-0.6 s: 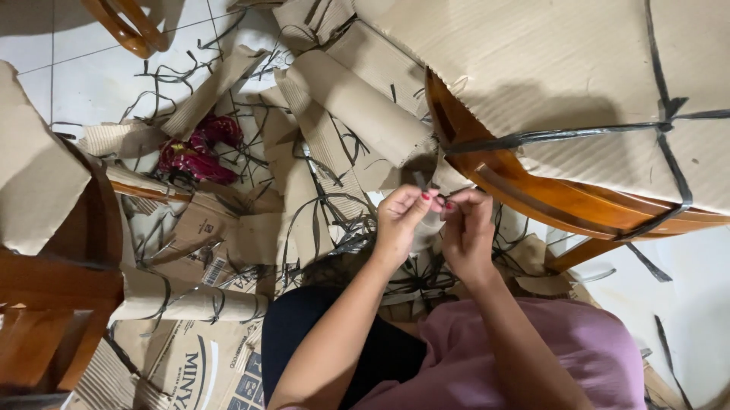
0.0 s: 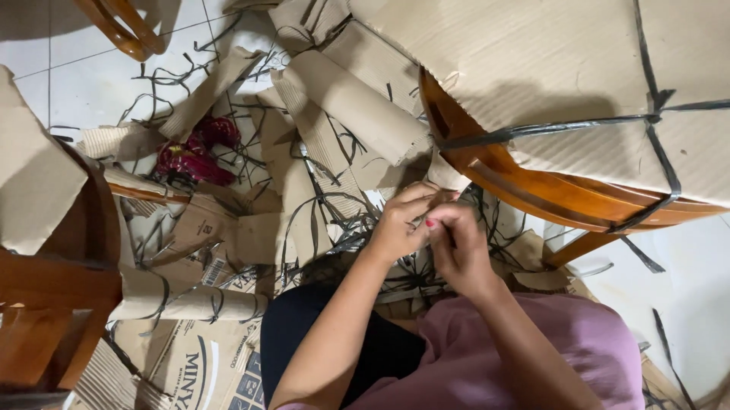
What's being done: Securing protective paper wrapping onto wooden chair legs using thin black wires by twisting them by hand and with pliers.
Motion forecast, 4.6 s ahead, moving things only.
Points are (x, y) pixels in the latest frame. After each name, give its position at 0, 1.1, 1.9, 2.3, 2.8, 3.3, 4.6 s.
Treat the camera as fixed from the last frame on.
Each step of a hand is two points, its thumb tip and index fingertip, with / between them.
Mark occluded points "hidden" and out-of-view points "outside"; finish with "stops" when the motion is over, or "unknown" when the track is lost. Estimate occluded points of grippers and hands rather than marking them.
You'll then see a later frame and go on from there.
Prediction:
thin black tying strip: hidden (443, 202) (436, 206) (425, 220) (400, 204) (384, 179) hidden
left hand: (444, 216)/(450, 205) (441, 212)/(440, 185) (430, 198)/(429, 199) (406, 219)/(419, 219) (420, 203)/(422, 209) (398, 170)/(397, 183) (446, 201)/(451, 207)
right hand: (434, 219)/(429, 213) (454, 195)/(445, 192) (445, 215)/(443, 211) (450, 216)/(450, 222) (435, 253)/(431, 256) (477, 228)/(467, 236) (443, 242)/(439, 239)

